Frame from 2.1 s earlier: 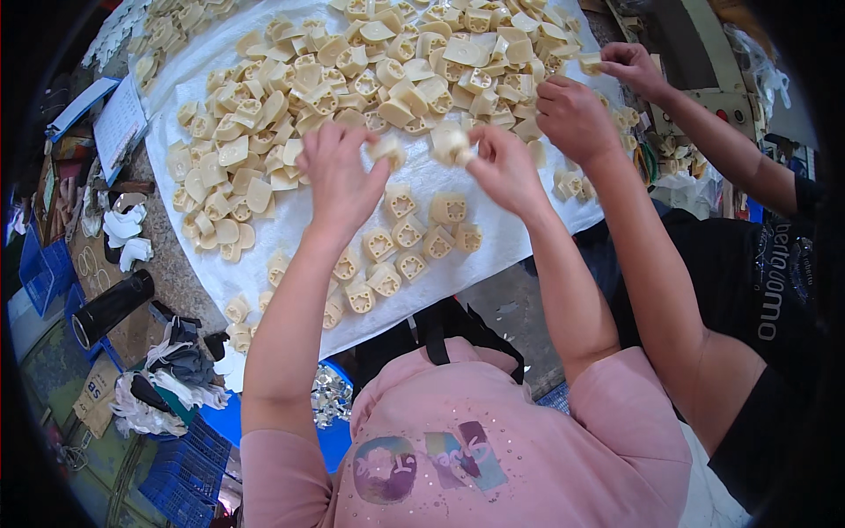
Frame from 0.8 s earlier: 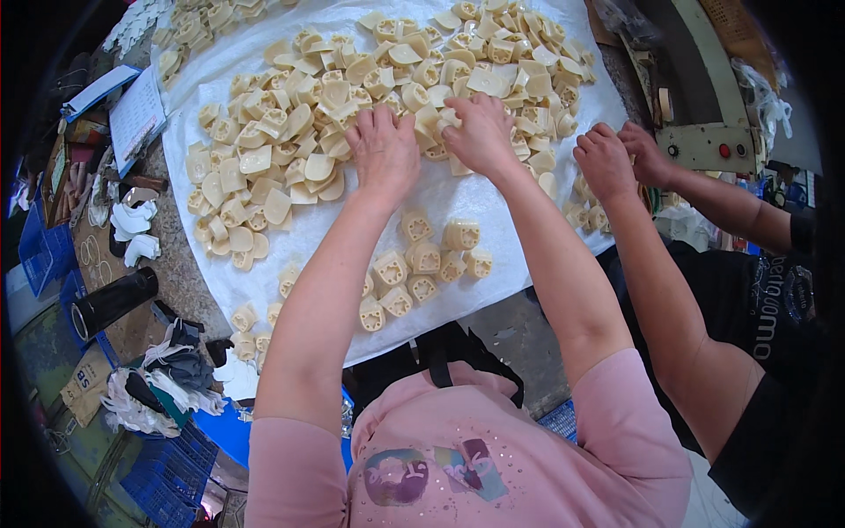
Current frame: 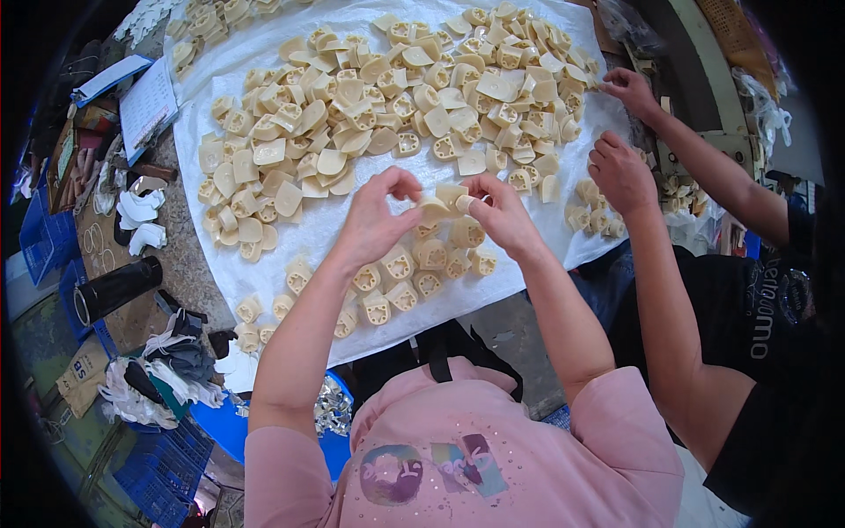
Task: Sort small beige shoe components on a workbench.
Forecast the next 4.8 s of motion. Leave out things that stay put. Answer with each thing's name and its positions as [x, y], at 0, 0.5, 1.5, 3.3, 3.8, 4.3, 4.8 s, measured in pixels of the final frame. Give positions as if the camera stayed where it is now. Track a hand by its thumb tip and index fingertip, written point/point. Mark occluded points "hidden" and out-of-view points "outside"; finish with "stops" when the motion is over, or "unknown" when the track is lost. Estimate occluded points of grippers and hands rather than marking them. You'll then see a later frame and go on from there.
beige plastic heel piece: [452, 195] [423, 220] [423, 221] [379, 230] stops
beige plastic heel piece: [433, 210] [387, 228] [351, 238] stops
beige plastic heel piece: hidden hidden hidden hidden hidden [303, 201] [337, 252]
left hand: [419, 212]/[414, 193] [385, 238]/[395, 218] [420, 273]/[428, 256] [332, 173]/[333, 158] [332, 172]/[329, 156] [302, 218]/[296, 206] [330, 252]/[328, 241]
right hand: [459, 205]/[459, 197] [459, 239]/[435, 227] [456, 229]/[440, 213] [386, 214]/[367, 204] [380, 183]/[374, 164] [366, 195]/[354, 175] [356, 167]/[360, 159]

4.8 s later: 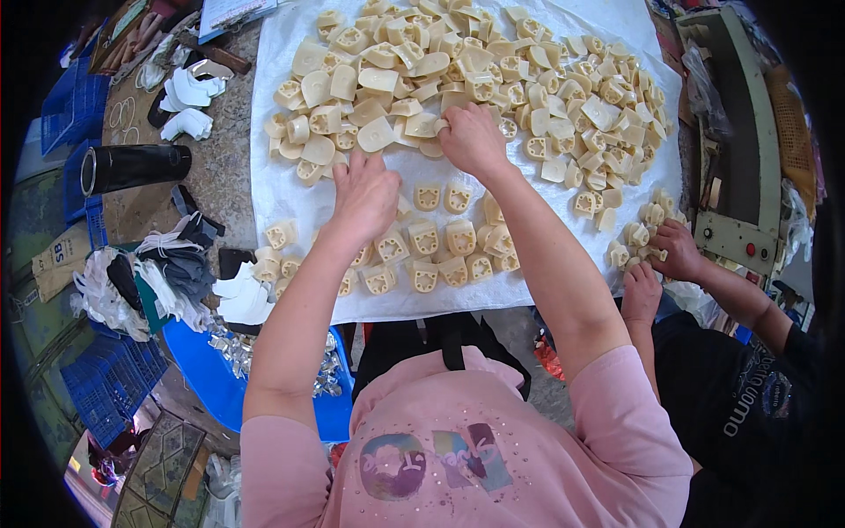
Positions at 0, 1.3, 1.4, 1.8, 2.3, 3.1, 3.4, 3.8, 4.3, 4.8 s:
beige plastic heel piece: hidden [403, 135] [403, 135] [403, 135] [403, 135] [358, 170] [360, 225] [356, 218] stops
left hand: [390, 203]/[391, 192] [380, 153]/[382, 132] [379, 145]/[380, 128] [356, 161]/[351, 155] [381, 190]/[378, 174] [341, 172]/[336, 165] [348, 222]/[345, 222] [331, 206]/[328, 188] [319, 190]/[317, 168] [308, 235]/[298, 214]
right hand: [446, 132]/[450, 126] [478, 183]/[467, 166] [472, 151]/[463, 138] [453, 150]/[447, 142] [443, 220]/[444, 216] [439, 132]/[427, 122] [434, 202]/[413, 195] [426, 189]/[415, 172] [349, 161]/[354, 150] [339, 160]/[349, 154]

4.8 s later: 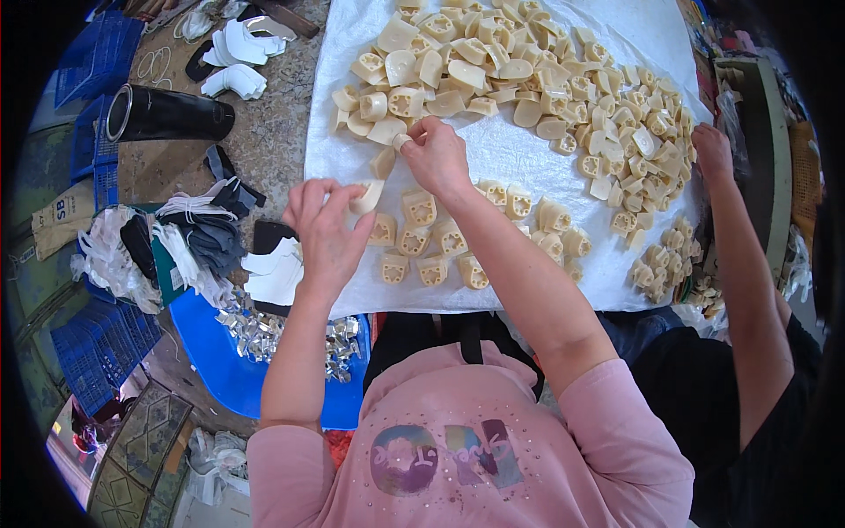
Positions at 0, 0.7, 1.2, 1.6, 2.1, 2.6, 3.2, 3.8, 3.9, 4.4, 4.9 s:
beige plastic heel piece: [383, 161] [383, 161] [382, 183] [377, 188] [377, 188] [377, 188] [377, 188] [377, 188] [377, 188] [377, 188] hidden
beige plastic heel piece: [388, 131] [416, 204] [415, 212] [415, 212] [415, 212] [415, 212] [415, 212] [415, 212] [415, 212] hidden hidden
beige plastic heel piece: hidden [419, 123] [419, 123] [421, 125] [423, 156] [422, 153] [427, 150] [436, 155] [415, 165] [377, 178] [377, 187]
beige plastic heel piece: hidden hidden hidden hidden [357, 139] [354, 174] [347, 176] hidden hidden hidden hidden
beige plastic heel piece: hidden hidden hidden hidden hidden hidden hidden [376, 147] [351, 162] [342, 178] [349, 184]
left hand: [364, 218]/[359, 194] [379, 213]/[370, 195] [365, 187]/[380, 172] [351, 178]/[367, 161] [350, 155]/[348, 135] [348, 177]/[348, 156] [337, 163]/[345, 148] [370, 160]/[368, 143] [346, 170]/[339, 157] [333, 177]/[324, 164] [342, 129]/[332, 114]
right hand: [403, 145]/[412, 141] [437, 232]/[429, 218] [449, 149]/[445, 130] [441, 129]/[444, 117] [444, 161]/[443, 149] [444, 157]/[445, 151] [445, 151]/[449, 147] [448, 155]/[445, 154] [433, 165]/[432, 159] [395, 179]/[380, 166] [390, 128]/[388, 115]

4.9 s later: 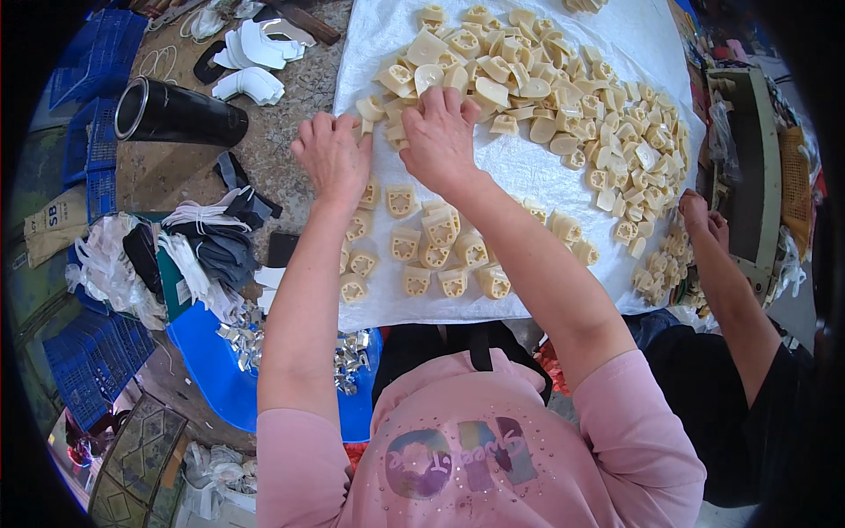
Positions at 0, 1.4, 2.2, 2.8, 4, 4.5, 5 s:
beige plastic heel piece: hidden [433, 154] [423, 192] [426, 189] hidden hidden hidden
small stack of beige heel pieces: hidden [489, 162] [511, 162] [518, 171] [528, 192] [546, 202] hidden
beige plastic heel piece: hidden hidden [435, 151] [435, 151] [434, 181] stops
left hand: [362, 140]/[352, 124] [431, 162]/[424, 155] [422, 187]/[430, 179] [418, 162]/[404, 151] [413, 193]/[420, 176] [498, 226]/[516, 204] [453, 270]/[466, 254]
right hand: [413, 141]/[411, 128] [509, 174]/[513, 158] [529, 166]/[533, 155] [534, 175]/[539, 164] [545, 194]/[549, 183] [556, 212]/[556, 192] [510, 260]/[508, 242]

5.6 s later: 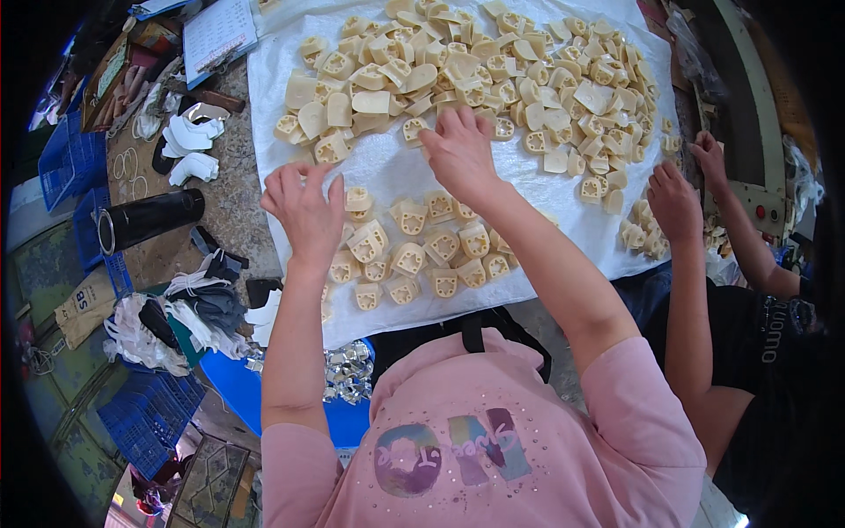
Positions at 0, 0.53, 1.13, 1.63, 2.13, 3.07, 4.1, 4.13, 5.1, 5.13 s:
beige plastic heel piece: [415, 131] [451, 184] hidden hidden hidden hidden hidden hidden hidden hidden
beige plastic heel piece: [331, 148] [331, 151] [374, 198] [368, 205] [358, 203] hidden hidden hidden hidden hidden
beige plastic heel piece: hidden hidden [340, 147] [340, 147] [340, 147] hidden [414, 213] [413, 212] hidden hidden
beige plastic heel piece: hidden [501, 129] [501, 129] [501, 129] [501, 129] hidden [477, 206] [474, 208] hidden hidden
left hand: [341, 187]/[337, 170] [320, 172]/[315, 167] [354, 215]/[352, 207] [366, 216]/[363, 209] [356, 217]/[353, 208] [366, 119]/[373, 99] [402, 219]/[401, 193] [403, 219]/[403, 193] [415, 112]/[415, 109] [415, 111]/[415, 108]
right hand: [436, 153]/[431, 148] [476, 202]/[466, 191] [458, 213]/[434, 193] [494, 211]/[478, 191] [495, 228]/[482, 208] [495, 143]/[494, 127] [490, 237]/[492, 234] [485, 241]/[488, 238] [484, 101]/[474, 87] [483, 103]/[472, 89]

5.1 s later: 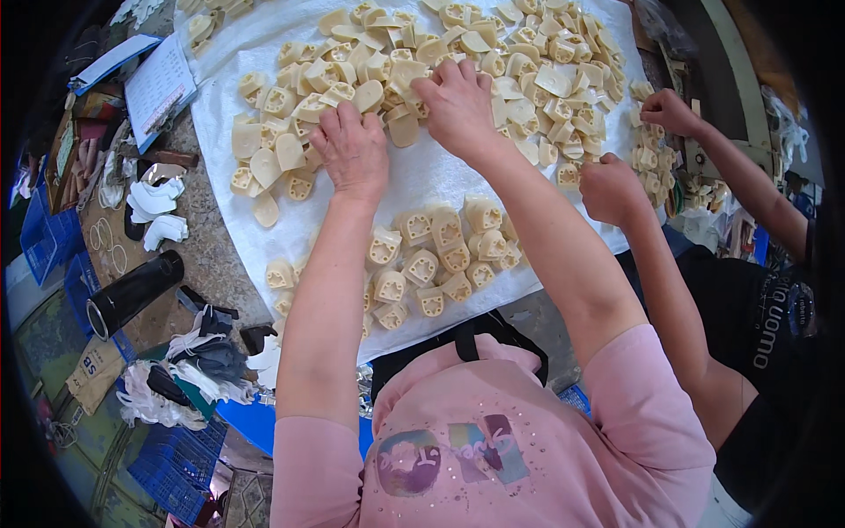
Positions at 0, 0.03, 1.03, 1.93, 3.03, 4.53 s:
beige plastic heel piece: [403, 127] [403, 127] [403, 127] [421, 126] hidden hidden
left hand: [370, 131]/[369, 128] [369, 131]/[369, 127] [453, 267]/[455, 250] [417, 142]/[405, 130] [482, 305]/[488, 295] [447, 318]/[453, 306]
right hand: [440, 105]/[426, 93] [440, 107]/[425, 95] [516, 258]/[507, 236] [471, 133]/[477, 114] [537, 238]/[539, 216] [547, 267]/[539, 247]

